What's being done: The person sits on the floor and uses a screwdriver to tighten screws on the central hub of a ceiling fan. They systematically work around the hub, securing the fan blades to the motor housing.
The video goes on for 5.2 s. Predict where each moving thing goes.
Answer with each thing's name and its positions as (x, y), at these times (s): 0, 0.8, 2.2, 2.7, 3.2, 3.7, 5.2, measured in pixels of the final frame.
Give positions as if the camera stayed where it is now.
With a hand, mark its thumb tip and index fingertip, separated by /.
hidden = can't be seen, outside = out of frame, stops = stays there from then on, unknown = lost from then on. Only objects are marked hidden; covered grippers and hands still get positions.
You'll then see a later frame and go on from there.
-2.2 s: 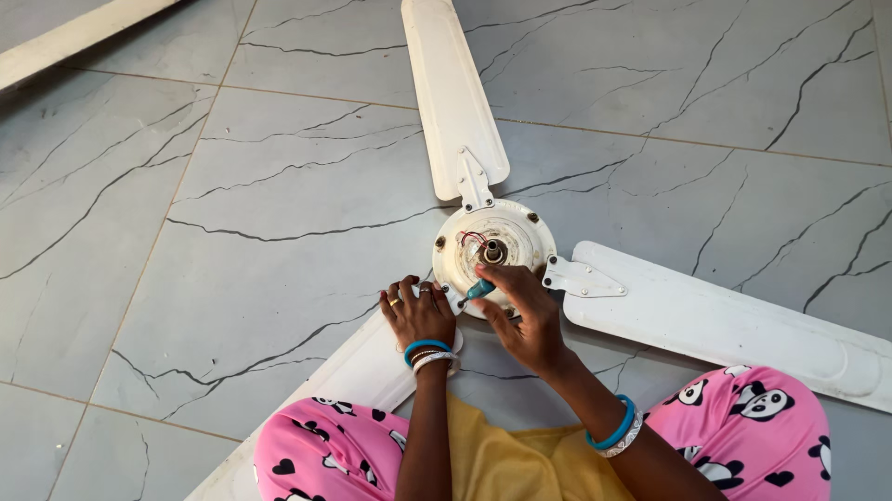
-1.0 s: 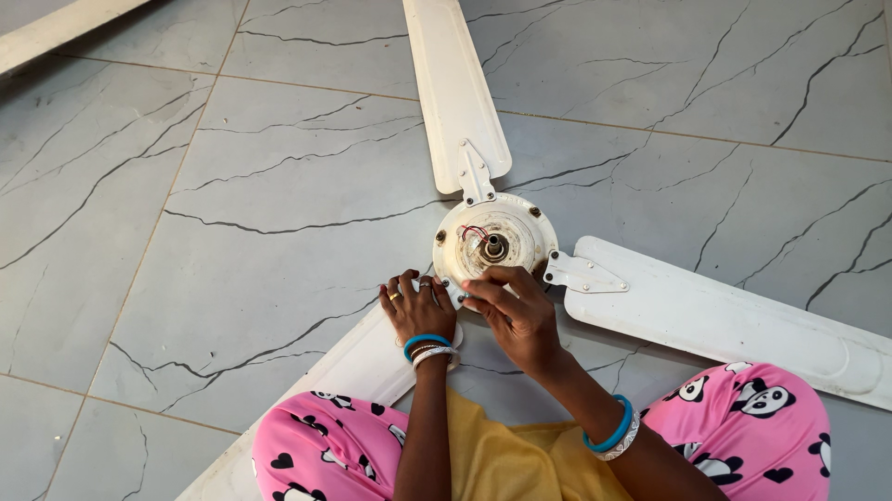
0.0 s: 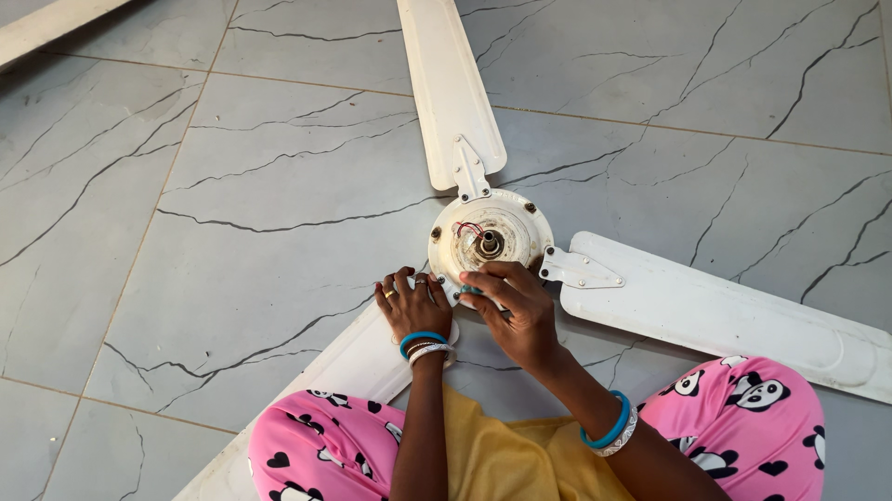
teal-handled screwdriver: (468, 291) (529, 273) (539, 294) (580, 263) stops
right hand: (464, 298)/(465, 272) (526, 267)/(543, 244) (535, 299)/(543, 273) (583, 267)/(596, 241) (594, 254)/(608, 229) (593, 253)/(602, 231) (573, 265)/(583, 243)

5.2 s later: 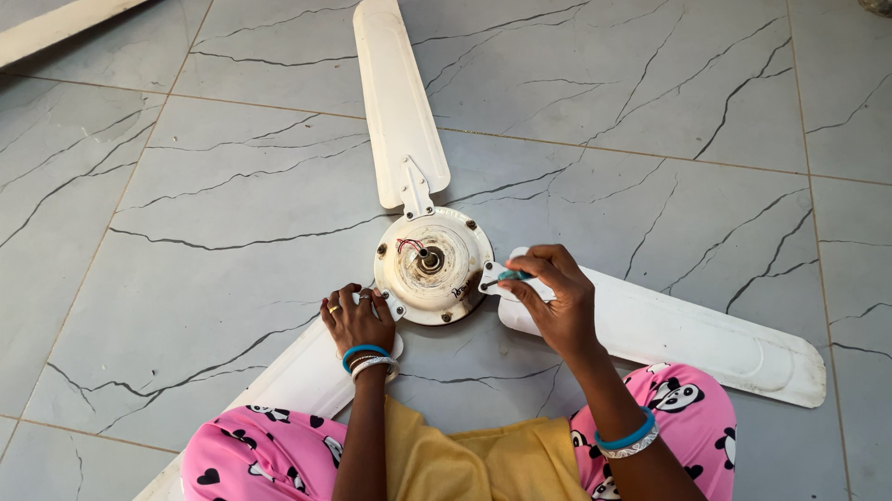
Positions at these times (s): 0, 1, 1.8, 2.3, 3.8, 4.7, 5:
teal-handled screwdriver: (507, 277) (524, 256) (513, 260) (512, 258) (524, 254) (544, 250) (519, 215)
right hand: (500, 282)/(508, 261) (540, 257)/(542, 238) (512, 265)/(515, 246) (516, 260)/(521, 240) (534, 250)/(544, 224) (549, 245)/(559, 224) (529, 213)/(542, 191)

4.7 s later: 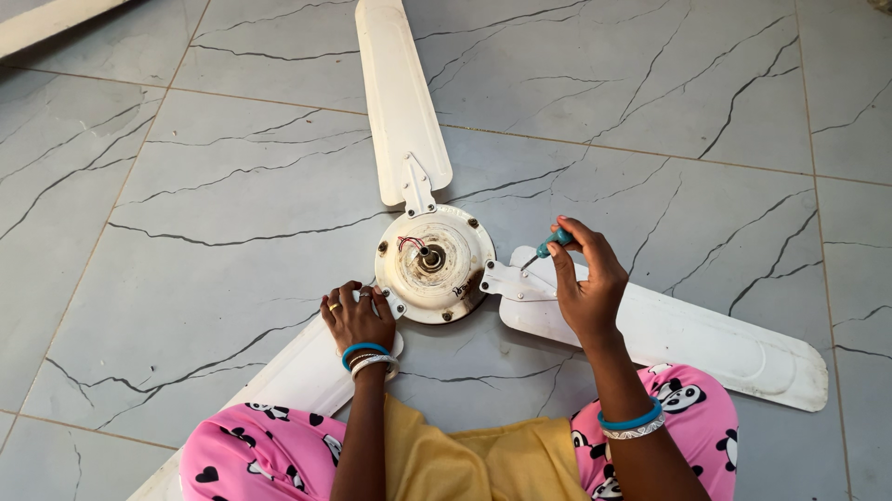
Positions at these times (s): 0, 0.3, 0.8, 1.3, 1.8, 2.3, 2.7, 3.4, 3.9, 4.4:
teal-handled screwdriver: (546, 248) (522, 213) (500, 199) (501, 202) (492, 209) (491, 203) (495, 201) (484, 211) (493, 203) (446, 184)
right hand: (552, 242)/(562, 221) (533, 210)/(545, 188) (502, 200)/(512, 180) (507, 201)/(516, 180) (486, 216)/(497, 192) (490, 212)/(498, 183) (503, 202)/(507, 179) (477, 218)/(487, 191) (502, 202)/(512, 180) (451, 180)/(461, 158)

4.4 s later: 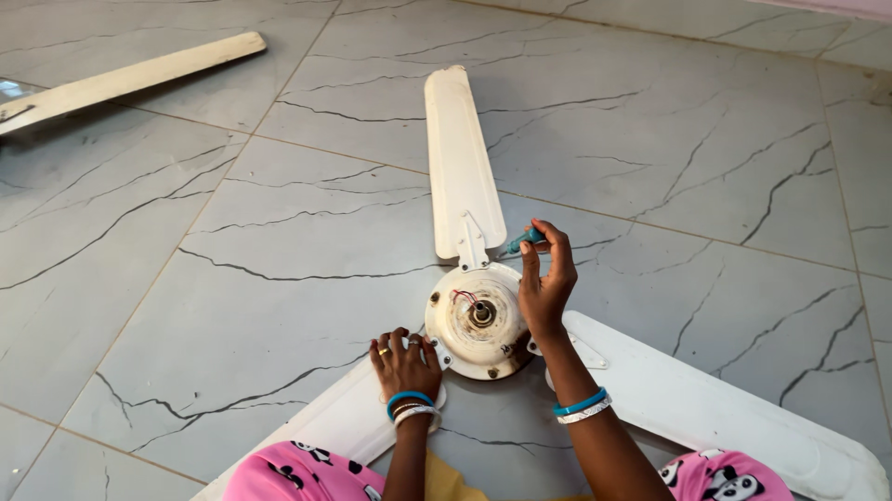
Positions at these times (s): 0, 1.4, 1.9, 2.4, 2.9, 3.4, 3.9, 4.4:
teal-handled screwdriver: (517, 245) (492, 239) (492, 235) (485, 236) (485, 236) (479, 239) stops
right hand: (523, 242)/(534, 223) (482, 234)/(494, 215) (496, 230)/(490, 206) (479, 235)/(480, 215) (480, 238)/(481, 212) (483, 231)/(488, 205) (480, 230)/(486, 205) (478, 236)/(482, 209)

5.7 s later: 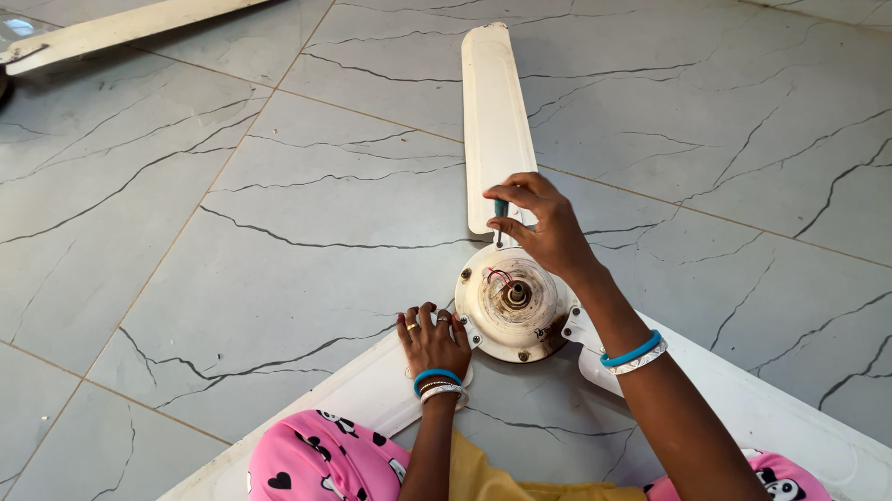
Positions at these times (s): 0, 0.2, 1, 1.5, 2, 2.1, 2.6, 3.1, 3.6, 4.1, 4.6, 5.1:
teal-handled screwdriver: (500, 217) (508, 219) (500, 216) (506, 216) (511, 215) (512, 214) (511, 219) (515, 221) (487, 245) (473, 250) (478, 256) (477, 301)
right hand: (492, 226)/(490, 198) (502, 207)/(502, 193) (487, 219)/(482, 197) (504, 207)/(497, 189) (499, 202)/(498, 181) (505, 205)/(503, 175) (503, 210)/(505, 194) (520, 215)/(523, 193) (490, 234)/(494, 214) (467, 254)/(469, 228) (483, 258)/(484, 232) (482, 299)/(484, 272)

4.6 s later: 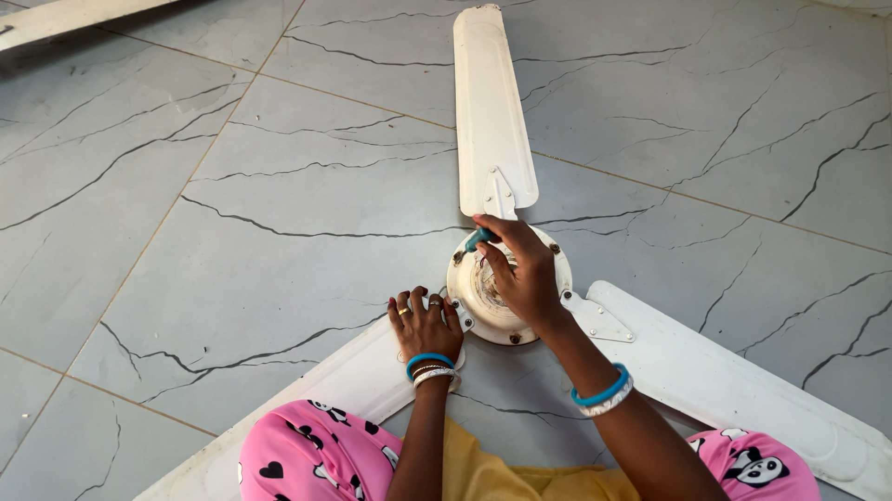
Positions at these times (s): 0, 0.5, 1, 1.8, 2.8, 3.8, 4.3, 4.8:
teal-handled screwdriver: (472, 242) (473, 287) (497, 291) (503, 303) (491, 303) (486, 306) (490, 304) (495, 302)
right hand: (478, 244)/(479, 217) (477, 285)/(479, 258) (502, 295)/(509, 266) (515, 305)/(527, 277) (502, 311)/(514, 280) (502, 316)/(506, 292) (508, 313)/(513, 288) (511, 307)/(520, 279)

